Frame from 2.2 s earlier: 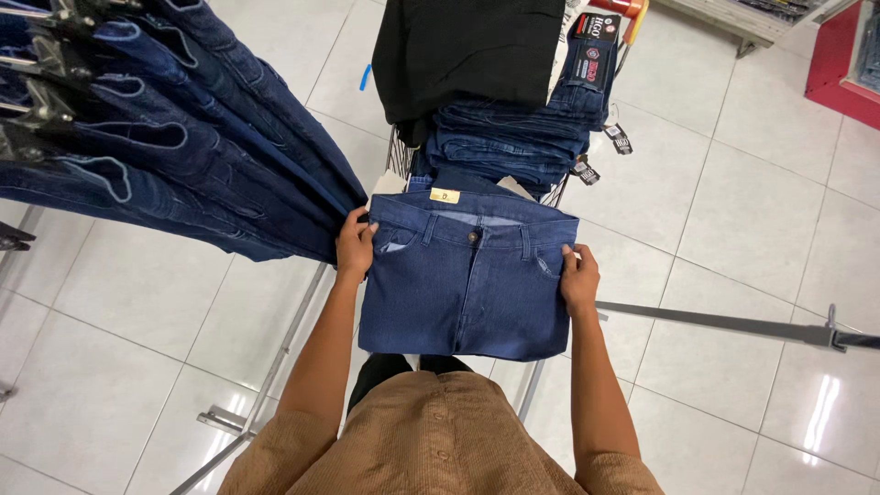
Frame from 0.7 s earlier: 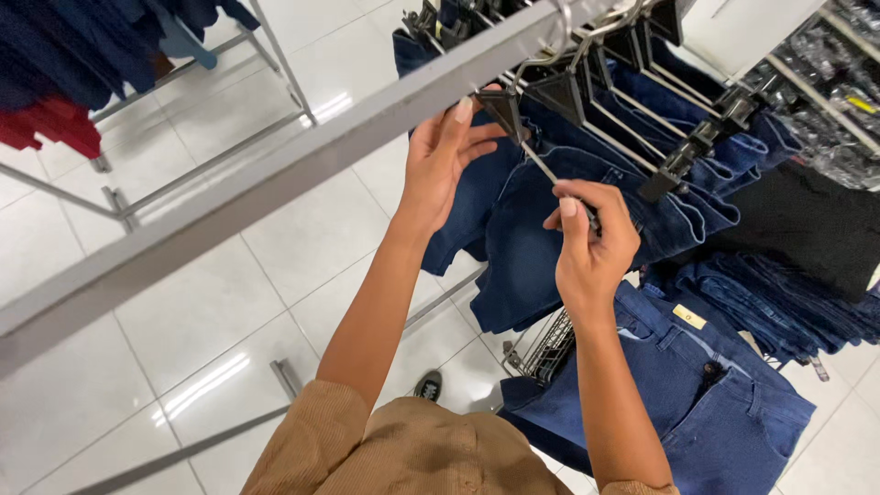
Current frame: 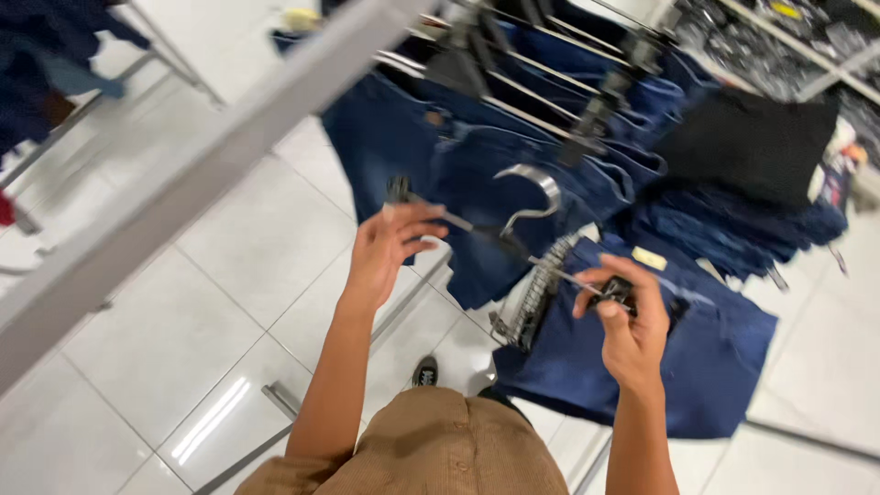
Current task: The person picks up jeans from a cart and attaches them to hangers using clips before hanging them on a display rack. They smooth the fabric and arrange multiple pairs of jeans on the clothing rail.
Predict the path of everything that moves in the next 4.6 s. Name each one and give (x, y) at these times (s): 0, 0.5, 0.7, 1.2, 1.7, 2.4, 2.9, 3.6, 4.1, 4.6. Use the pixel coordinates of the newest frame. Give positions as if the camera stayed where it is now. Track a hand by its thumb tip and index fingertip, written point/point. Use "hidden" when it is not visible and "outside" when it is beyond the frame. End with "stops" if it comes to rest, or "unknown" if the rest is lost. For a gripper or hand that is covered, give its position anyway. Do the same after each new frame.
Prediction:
metal hanger with black clips: (506, 243) (646, 323) (670, 316) (679, 304) (674, 294) (694, 270) (717, 257) (692, 258) (710, 249) (695, 259)
left hand: (391, 205)/(427, 200) (546, 281)/(533, 256) (578, 282)/(547, 255) (613, 287)/(612, 278) (620, 265)/(615, 265) (640, 249)/(628, 236) (661, 237)/(654, 213) (647, 226)/(633, 215) (679, 219)/(668, 198) (648, 227)/(627, 224)
right hand: (612, 302)/(611, 257) (756, 353)/(734, 334) (773, 341)/(745, 328) (771, 309)/(753, 316) (753, 306)/(736, 309) (765, 281)/(762, 276) (763, 279)/(763, 274) (724, 275)/(725, 274) (742, 271)/(751, 266) (759, 281)/(760, 275)

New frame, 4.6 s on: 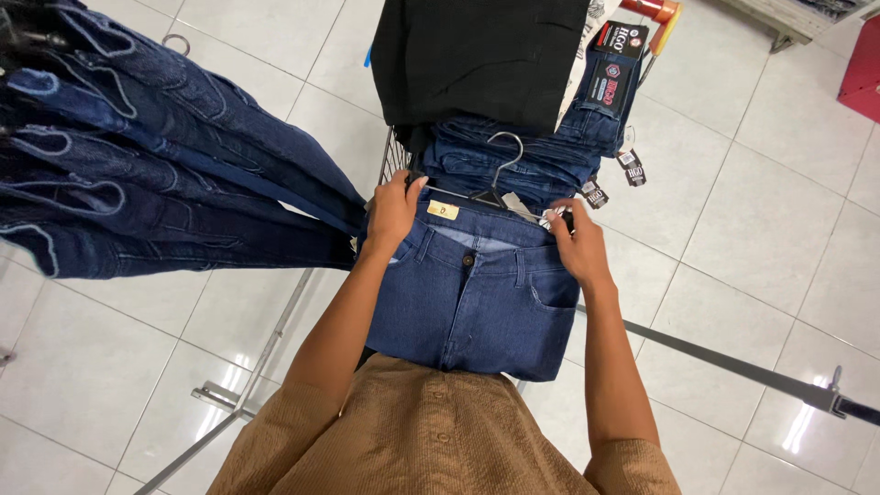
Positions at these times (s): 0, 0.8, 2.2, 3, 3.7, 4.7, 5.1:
metal hanger with black clips: (490, 198) (485, 204) (485, 204) (485, 204) (485, 204) (484, 216) (479, 212)
left hand: (423, 176)/(411, 173) (432, 250)/(430, 230) (404, 216)/(364, 184) (384, 216)/(374, 210) (386, 232)/(370, 198) (385, 247)/(370, 228) (387, 240)/(368, 216)
right hand: (551, 210)/(557, 201) (450, 227)/(456, 202) (442, 241)/(442, 240) (428, 242)/(413, 234) (405, 237)/(410, 235) (409, 220)/(399, 201) (396, 217)/(395, 200)

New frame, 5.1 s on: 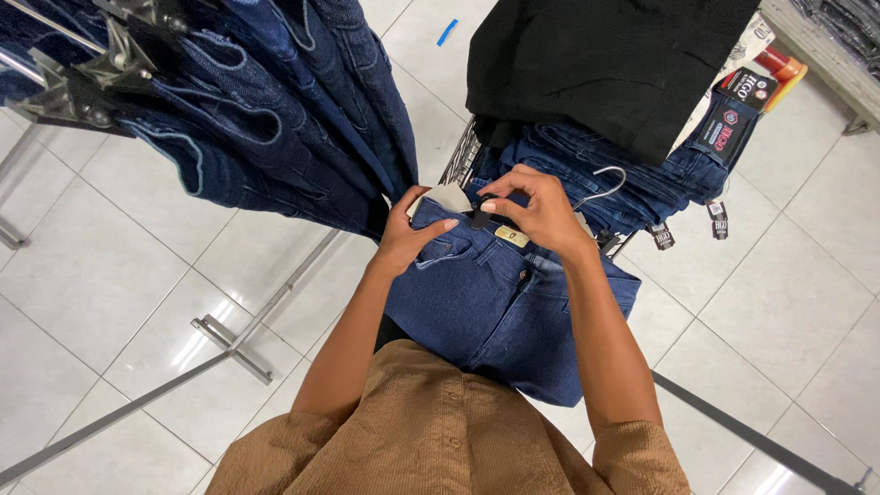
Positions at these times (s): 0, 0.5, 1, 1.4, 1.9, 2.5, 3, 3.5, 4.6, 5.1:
dark blue jeans with a yellow waist label: (506, 305) (509, 307) (506, 305) (508, 303) (509, 302) (511, 298) (507, 296) (512, 295) (526, 304) (525, 304)
left hand: (458, 229)/(444, 199) (459, 225)/(438, 194) (457, 224)/(431, 192) (461, 220)/(440, 184) (516, 235)/(515, 224) (563, 272)/(551, 263) (629, 242)/(624, 222) (637, 245)/(640, 239) (653, 271)/(650, 259) (648, 277)/(644, 251)
right hand: (480, 209)/(483, 191) (469, 210)/(474, 197) (469, 214)/(469, 194) (496, 210)/(498, 182) (604, 285)/(616, 271) (604, 262)/(622, 257) (616, 274)/(616, 272) (620, 272)/(616, 275) (641, 282)/(643, 291) (655, 270)/(647, 271)

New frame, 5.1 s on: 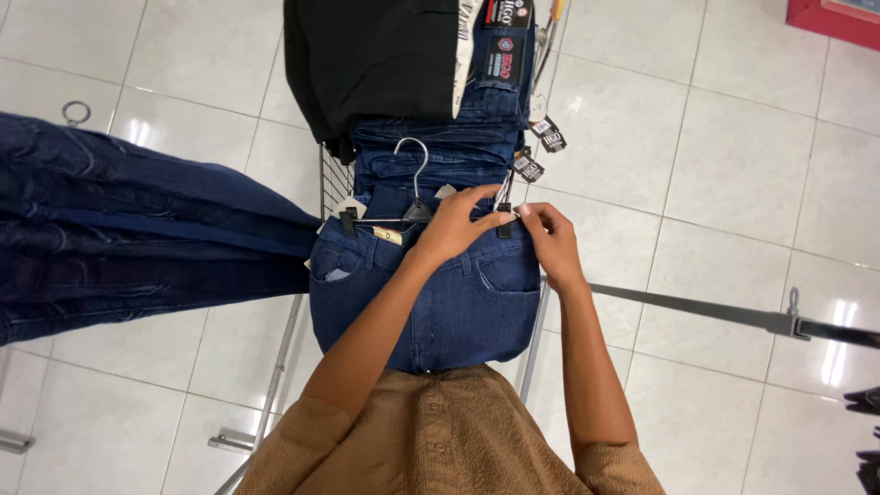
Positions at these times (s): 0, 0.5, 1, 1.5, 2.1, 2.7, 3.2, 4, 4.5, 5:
dark blue jeans with a yellow waist label: (426, 293) (425, 296) (415, 315) (356, 394) outside outside outside outside outside outside
metal hanger with black clips: (418, 213) (421, 214) (423, 236) (382, 339) (214, 489) outside (77, 477) (37, 479) outside outside
left hand: (506, 219)/(500, 196) (325, 210)/(319, 215) (302, 239)/(307, 243) (211, 356)/(216, 360) outside outside outside outside outside outside
right hand: (520, 207)/(518, 211) (484, 215)/(490, 206) (504, 241)/(506, 223) (478, 343)/(483, 306) (303, 493)/(300, 451) outside/(172, 475) (137, 468)/(121, 458) (90, 491)/(73, 477) outside outside

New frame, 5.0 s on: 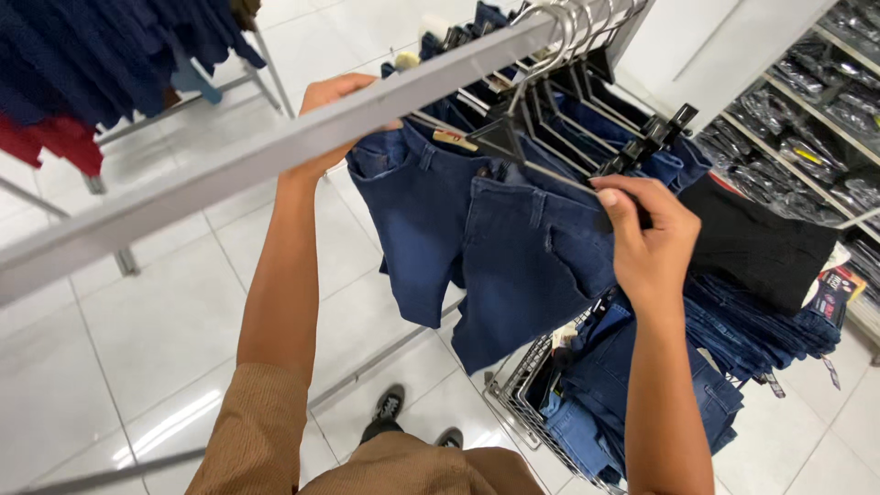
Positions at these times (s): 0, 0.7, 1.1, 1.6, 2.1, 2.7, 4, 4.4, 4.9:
dark blue jeans with a yellow waist label: (474, 234) (471, 235) (470, 234) (468, 255) (472, 265) (477, 222) (503, 222) (492, 220) (486, 229)
left hand: (397, 121)/(390, 92) (434, 85)/(431, 65) (421, 110)/(403, 60) (407, 159)/(394, 127) (407, 209)/(388, 200) (406, 254)/(398, 256) (437, 280)/(435, 268) (471, 300)/(471, 294) (418, 346)/(413, 332)
right hand: (610, 188)/(598, 185) (579, 171)/(634, 168) (552, 215)/(619, 218) (552, 288)/(574, 283) (533, 308)/(543, 305) (495, 316)/(515, 308) (511, 301)/(523, 294) (489, 311)/(491, 313) (439, 366)/(446, 367)

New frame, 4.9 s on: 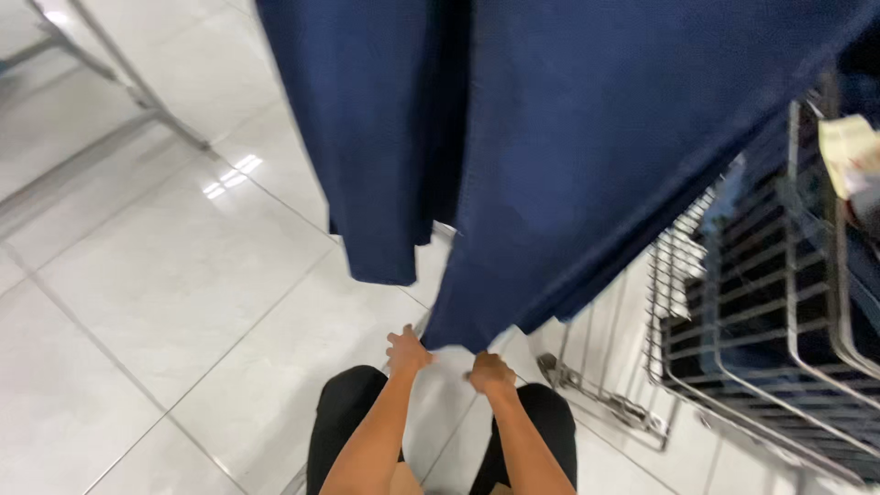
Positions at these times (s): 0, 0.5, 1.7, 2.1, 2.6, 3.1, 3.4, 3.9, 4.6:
dark blue jeans with a yellow waist label: (481, 117) outside (539, 133) (526, 73) outside stops
left hand: (425, 341)/(411, 322) outside (391, 325)/(382, 327) (390, 254)/(402, 278) (549, 45)/outside (436, 412)/(383, 407) (0, 449)/(148, 348) unknown
right hand: (470, 361)/(481, 359) (409, 5)/outside (426, 361)/(432, 368) (441, 284)/(442, 313) outside (585, 163)/(541, 162) outside unknown

